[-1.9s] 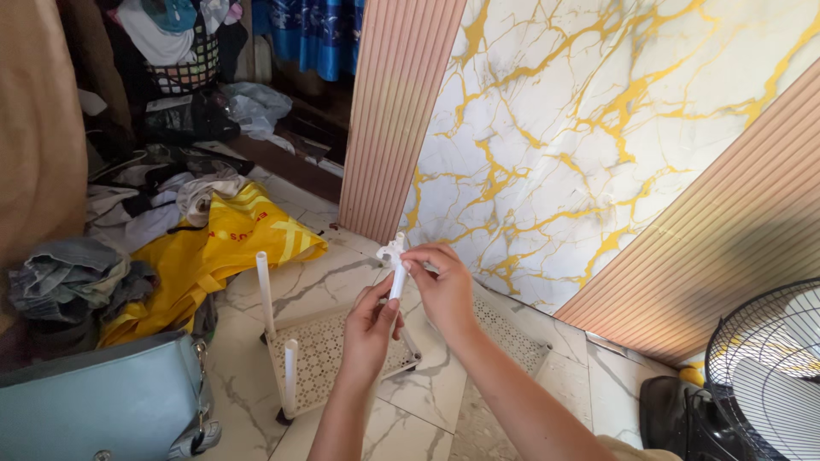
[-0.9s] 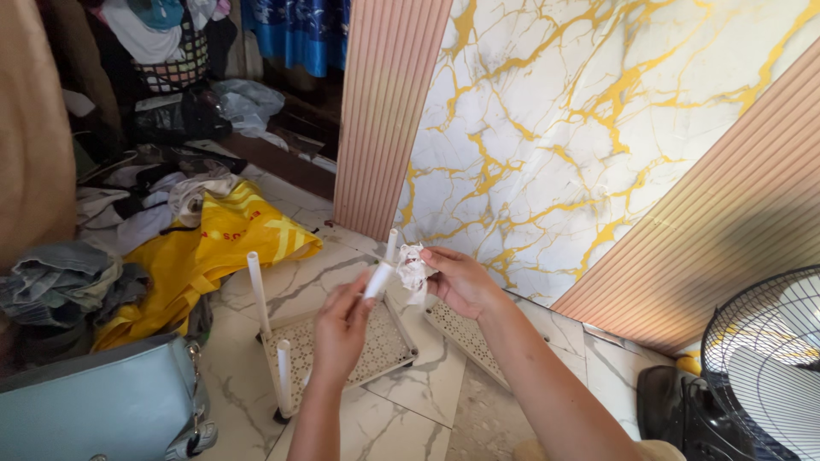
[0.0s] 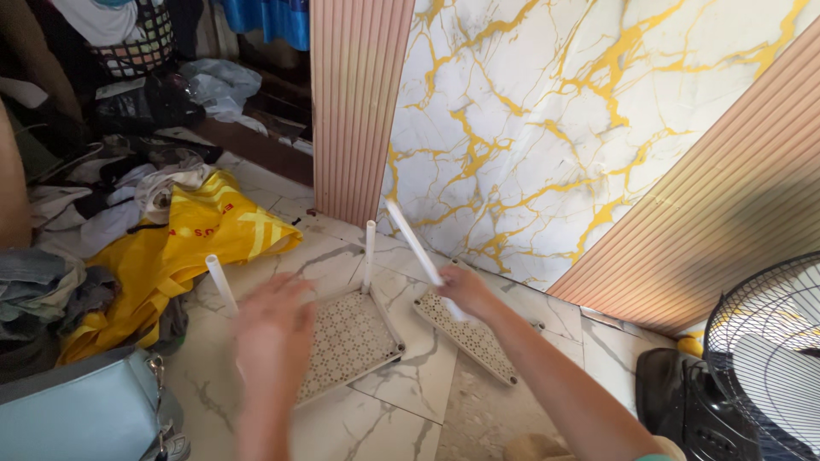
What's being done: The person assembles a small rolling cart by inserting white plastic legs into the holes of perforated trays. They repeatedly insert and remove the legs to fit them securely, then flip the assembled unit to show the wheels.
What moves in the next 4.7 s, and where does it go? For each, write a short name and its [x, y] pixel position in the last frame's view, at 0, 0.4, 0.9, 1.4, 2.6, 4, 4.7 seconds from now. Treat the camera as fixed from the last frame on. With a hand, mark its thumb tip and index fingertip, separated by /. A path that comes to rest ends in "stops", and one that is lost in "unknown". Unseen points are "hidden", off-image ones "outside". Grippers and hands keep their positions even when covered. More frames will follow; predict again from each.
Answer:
white plastic tube leg: [424, 260] [467, 311] [462, 322] stops
white plastic tube leg: [251, 391] [262, 385] [316, 333] [319, 329] [340, 229] [397, 267] [406, 247]
perforated tray with black wheels: [327, 343] [325, 351] [355, 299] [357, 301] [314, 354] stops
crumpled white wipe: [399, 314] [375, 311] [345, 306] hidden [342, 241] hidden [468, 164]
left hand: [307, 315]/[303, 291] [260, 376]/[249, 366] [320, 328]/[310, 316] [330, 362]/[316, 347] [338, 299]/[353, 282] [379, 319]/[394, 304] [380, 316]/[378, 299]
right hand: [436, 291]/[436, 278] [482, 339]/[484, 319] [330, 327]/[329, 294] [307, 307]/[315, 323] [367, 246]/[338, 232] [423, 185]/[408, 160] [485, 140]/[473, 132]

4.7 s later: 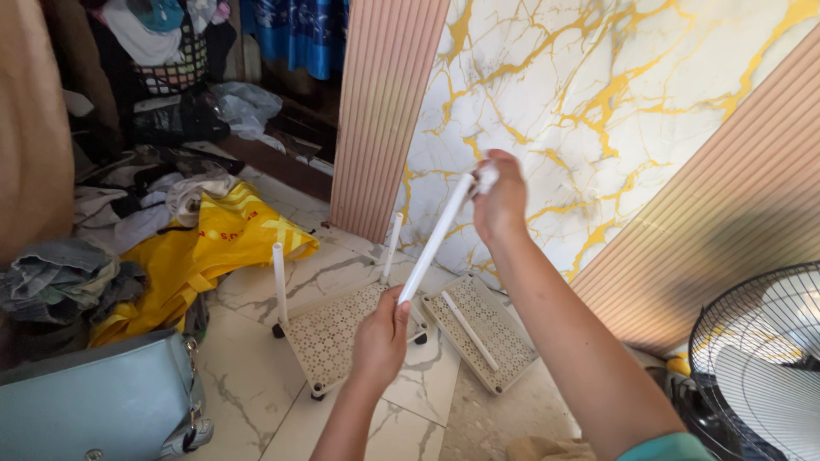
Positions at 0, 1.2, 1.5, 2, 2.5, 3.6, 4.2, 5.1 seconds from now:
white plastic tube leg: [433, 243] [346, 264] [338, 291] [389, 259] [475, 307] [448, 320] stops
white plastic tube leg: [281, 284] [281, 284] [281, 284] [281, 284] [281, 284] [306, 311] [294, 318] [336, 293]
white plastic tube leg: [391, 248] [391, 248] [391, 248] [391, 248] [391, 248] [341, 213] [341, 222] [364, 246]
perforated tray with black wheels: [346, 336] [346, 336] [346, 336] [346, 336] [364, 325] [350, 301] [351, 310] [367, 293]
crumpled white wipe: [486, 178] hidden hidden hidden hidden hidden [334, 317] hidden
left hand: [407, 303]/[404, 290] [343, 285]/[328, 267] [299, 282]/[304, 279] [315, 300]/[299, 290] [316, 355]/[308, 340] [356, 372]/[340, 350] [348, 374]/[345, 351] [337, 347]/[321, 321]
right hand: [501, 158]/[491, 151] [376, 300]/[384, 292] [389, 312]/[389, 292] [451, 267]/[445, 263] [497, 321]/[495, 315] [437, 311]/[443, 283] [310, 344]/[323, 300] [332, 293]/[333, 301]

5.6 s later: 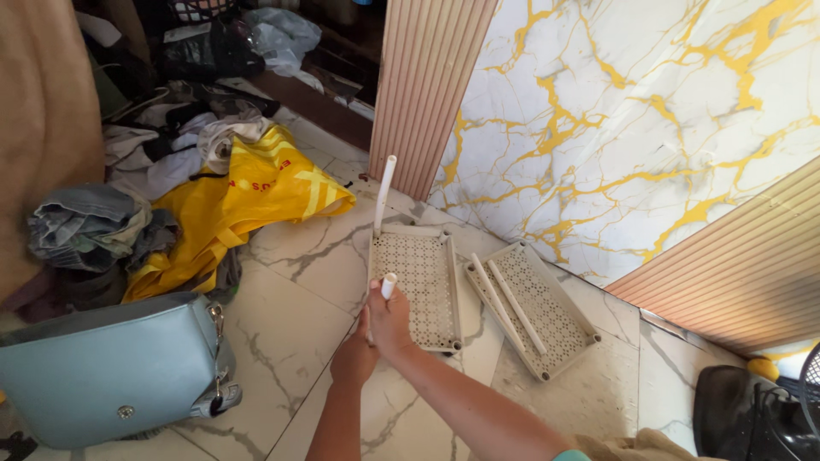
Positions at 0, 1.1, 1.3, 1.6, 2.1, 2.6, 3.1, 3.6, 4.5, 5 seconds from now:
white plastic tube leg: [383, 297] [443, 210] [444, 212] [416, 203] [440, 220] [467, 230] [496, 250] [530, 236] [490, 220] [392, 301]
perforated tray with black wheels: [414, 289] [410, 339] stops
crumpled white wipe: hidden [514, 172] [451, 218] [415, 274] [429, 252] [472, 193] [522, 166] [558, 141] [470, 212] [452, 234]
left hand: [381, 342]/[363, 304] [409, 279]/[425, 269] [413, 279]/[427, 265] [393, 278]/[408, 267] [406, 283]/[424, 279] [421, 285]/[440, 282] [445, 295]/[459, 296] [474, 305]/[478, 300] [444, 299]/[442, 295] [378, 270]/[408, 273]
right hand: [375, 283]/[371, 301] [507, 170]/[522, 153] [466, 220]/[455, 207] [437, 282]/[418, 267] [447, 266]/[431, 257] [488, 210]/[468, 193] [539, 169]/[521, 151] [553, 137]/[546, 127] [492, 186]/[474, 205] [435, 283]/[436, 263]

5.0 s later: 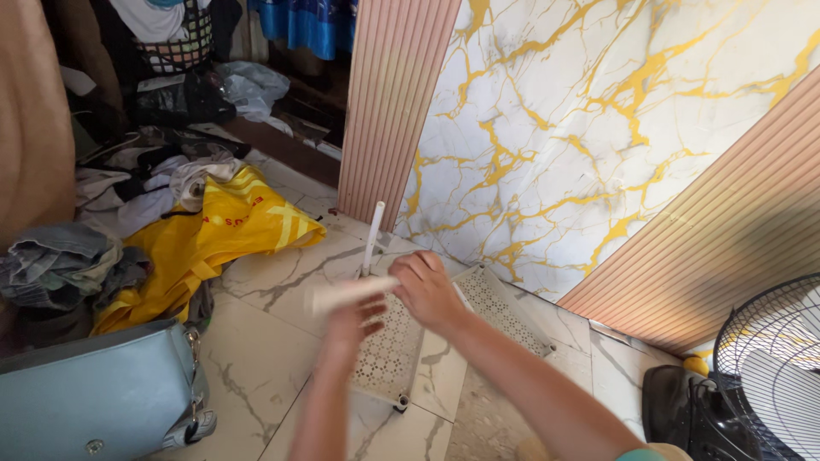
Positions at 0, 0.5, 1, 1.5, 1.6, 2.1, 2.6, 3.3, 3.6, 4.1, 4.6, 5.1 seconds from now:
white plastic tube leg: [355, 293] [403, 244] [411, 250] [409, 242] [415, 250] [421, 276] [478, 301] [459, 303] stops
white plastic tube leg: [373, 238] [373, 238] [373, 238] [373, 238] [373, 238] [373, 238] [373, 238] [336, 258] [330, 262] [301, 317] [358, 293] [385, 302]
perforated tray with black wheels: [377, 339] [377, 339] [377, 339] [377, 339] [377, 339] [377, 339] [381, 331] [373, 350] [380, 349] [337, 304] [350, 275] [364, 283]
crumpled white wipe: [405, 246] [392, 264] hidden hidden hidden [474, 243] [508, 333] [426, 284] [378, 255] [333, 262] hidden hidden
left hand: [346, 280]/[373, 283] [382, 297]/[390, 283] [395, 301]/[398, 280] [394, 299]/[399, 282] [401, 301]/[405, 282] [384, 308]/[380, 286] [341, 357]/[344, 344] [337, 362]/[331, 358] [340, 354]/[322, 326] [371, 361]/[357, 323] [341, 356]/[330, 358] [360, 354]/[358, 328]
right hand: [393, 287]/[393, 270] [394, 287]/[379, 267] [447, 212]/[421, 189] [425, 235]/[404, 212] [438, 218]/[422, 191] [466, 239]/[464, 241] [512, 317]/[513, 319] [456, 281]/[455, 277] [367, 258]/[370, 246] [309, 285]/[316, 246] [355, 279]/[358, 270] [386, 275]/[383, 281]

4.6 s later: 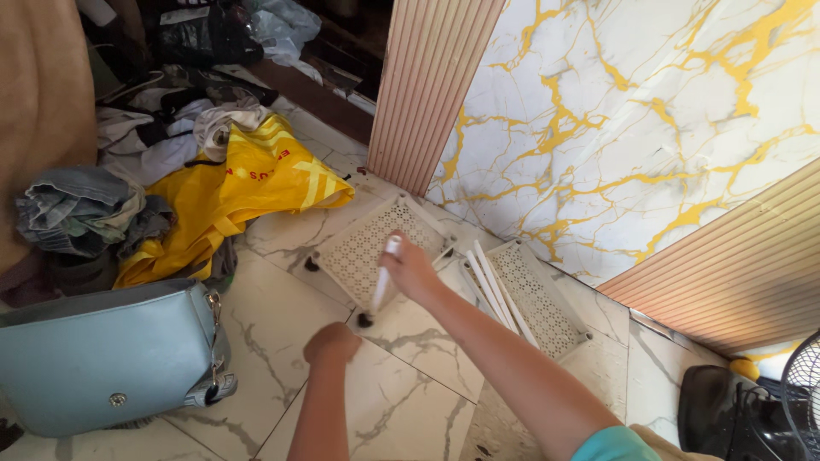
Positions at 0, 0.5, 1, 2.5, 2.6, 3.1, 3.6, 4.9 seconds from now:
white plastic tube leg: [384, 274] [413, 286] [427, 291] [455, 237] [451, 239] [423, 243] [476, 249] [476, 244]
perforated tray with black wheels: [377, 254] [388, 259] [384, 260] [387, 275] stops
crumpled white wipe: hidden hidden hidden [492, 200] [464, 218] hidden hidden hidden
left hand: [361, 338]/[348, 338] [380, 337]/[379, 308] [384, 348]/[386, 310] [425, 289]/[437, 272] [421, 288]/[434, 271] [401, 289]/[417, 286] [448, 294]/[463, 288] [456, 303]/[464, 293]
right hand: [382, 258]/[385, 247] [417, 255]/[412, 261] [434, 248]/[439, 270] [495, 216]/[498, 189] [474, 230]/[473, 204] [427, 306]/[403, 288] [504, 228]/[478, 204] [499, 183]/[492, 152]

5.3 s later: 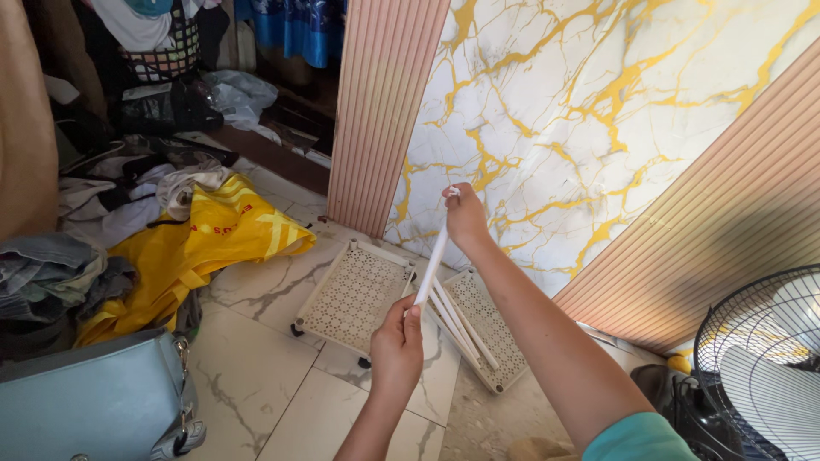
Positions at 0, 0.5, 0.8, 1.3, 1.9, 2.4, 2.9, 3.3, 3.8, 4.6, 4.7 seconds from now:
white plastic tube leg: [433, 260] [403, 245] [383, 243] [406, 245] [406, 247] [430, 261] [349, 251] [338, 256] [355, 254] [408, 260] [402, 252]
crumpled white wipe: [452, 193] [476, 197] [380, 276] [396, 245] [392, 269] [430, 204] [397, 360] outside [385, 285] [402, 197] [389, 215]
left hand: [416, 309]/[418, 299] [387, 303]/[384, 284] [395, 312]/[384, 303] [394, 301]/[392, 299] [396, 308]/[395, 308] [420, 316]/[417, 316] [342, 296]/[358, 295] [334, 300]/[343, 292] [362, 301]/[362, 285] [404, 306]/[408, 281] [397, 303]/[401, 278]
right hand: [453, 192]/[448, 189] [486, 189]/[469, 177] [400, 277]/[385, 267] [417, 255]/[395, 245] [413, 286]/[390, 271] [448, 191]/[440, 192] [400, 277]/[393, 272] outside [399, 289]/[395, 276] [414, 210]/[408, 186] [402, 224]/[397, 201]

